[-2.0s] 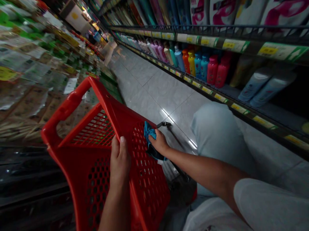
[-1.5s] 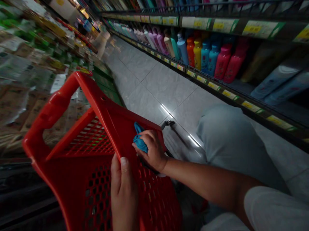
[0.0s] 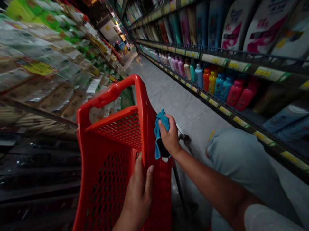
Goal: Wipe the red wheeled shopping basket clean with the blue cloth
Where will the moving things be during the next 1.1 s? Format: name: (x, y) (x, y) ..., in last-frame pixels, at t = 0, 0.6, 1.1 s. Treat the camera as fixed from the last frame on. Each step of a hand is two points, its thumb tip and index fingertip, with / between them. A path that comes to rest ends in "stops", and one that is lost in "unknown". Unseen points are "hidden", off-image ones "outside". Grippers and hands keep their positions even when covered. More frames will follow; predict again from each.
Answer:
red wheeled shopping basket: (123, 160) (119, 167) (119, 172)
blue cloth: (161, 132) (166, 132) (183, 111)
left hand: (150, 172)/(143, 155) (143, 190)/(143, 171) (129, 200)/(132, 182)
right hand: (162, 122)/(163, 118) (169, 120)/(174, 109) (171, 88)/(167, 81)

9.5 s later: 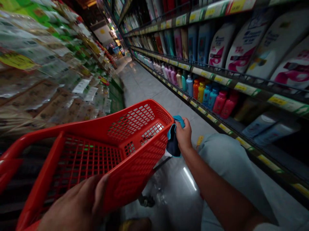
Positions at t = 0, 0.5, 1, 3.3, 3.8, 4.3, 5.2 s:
red wheeled shopping basket: hidden (105, 158) (110, 161) hidden hidden (96, 181) (98, 168)
blue cloth: (174, 135) (176, 150) (173, 145) (164, 204) (155, 189) (141, 158) (144, 141)
right hand: (177, 120)/(178, 119) (176, 147)/(176, 143) (171, 139)/(170, 137) (152, 204)/(150, 195) (150, 188)/(149, 182) (132, 150)/(133, 144) (141, 135)/(140, 133)

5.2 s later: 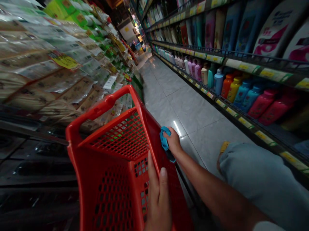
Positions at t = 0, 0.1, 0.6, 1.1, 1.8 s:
red wheeled shopping basket: (126, 164) (123, 169) (123, 190) (135, 178) (120, 188)
blue cloth: (165, 140) (161, 141) (156, 173) (139, 134) (80, 148)
left hand: (159, 169)/(148, 155) (156, 168)/(148, 154) (104, 197)/(105, 177) (96, 188)/(87, 176) (96, 194)/(85, 177)
right hand: (163, 133)/(161, 132) (160, 138)/(158, 136) (152, 190)/(147, 190) (146, 143)/(140, 142) (87, 160)/(76, 159)

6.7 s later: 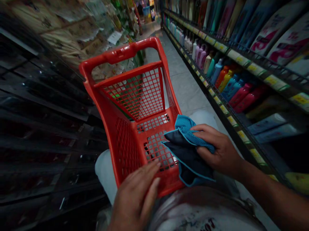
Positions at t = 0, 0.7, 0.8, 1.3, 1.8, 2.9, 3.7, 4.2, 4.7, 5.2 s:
red wheeled shopping basket: (138, 119) (139, 152) (139, 152) (144, 121) (146, 100) (142, 103) (145, 105) (142, 106) (137, 112) (137, 113)
blue cloth: (188, 150) outside outside (167, 205) (169, 154) (174, 128) (171, 122) (166, 125) (169, 121) (173, 104)
left hand: (150, 179)/(156, 159) outside/(181, 221) outside/(187, 222) (160, 183)/(162, 178) (163, 147)/(161, 145) (128, 148)/(129, 154) (158, 133)/(157, 133) (153, 137)/(151, 139) (141, 153)/(139, 147) (140, 156)/(140, 150)
right hand: (198, 147)/(187, 145) outside/(173, 191) outside/(190, 209) (174, 198)/(154, 200) (171, 157)/(170, 145) (170, 123)/(173, 113) (169, 122)/(169, 112) (167, 127)/(165, 118) (167, 118)/(166, 109) (172, 102)/(173, 93)

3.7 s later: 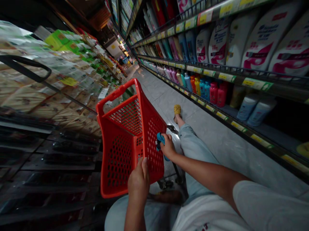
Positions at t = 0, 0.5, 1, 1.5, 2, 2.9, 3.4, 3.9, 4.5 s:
red wheeled shopping basket: (131, 140) (129, 141) (128, 147) (128, 148) (125, 150) (123, 149) (120, 145) (126, 139) (124, 138)
blue cloth: (161, 143) (159, 146) (160, 142) (157, 127) (163, 136) (147, 114) (155, 126) (166, 135) (158, 124)
left hand: (145, 161)/(148, 160) (143, 165)/(145, 167) (136, 184)/(138, 178) (136, 187)/(139, 181) (134, 188)/(137, 188) (121, 177)/(125, 174) (130, 141)/(131, 140) (131, 146)/(130, 143) (126, 147)/(126, 143)
right hand: (160, 143)/(156, 135) (161, 148)/(157, 140) (158, 140)/(154, 133) (156, 126)/(153, 119) (165, 134)/(164, 128) (147, 114)/(146, 107) (155, 122)/(154, 117) (165, 130)/(165, 126) (158, 120)/(157, 114)

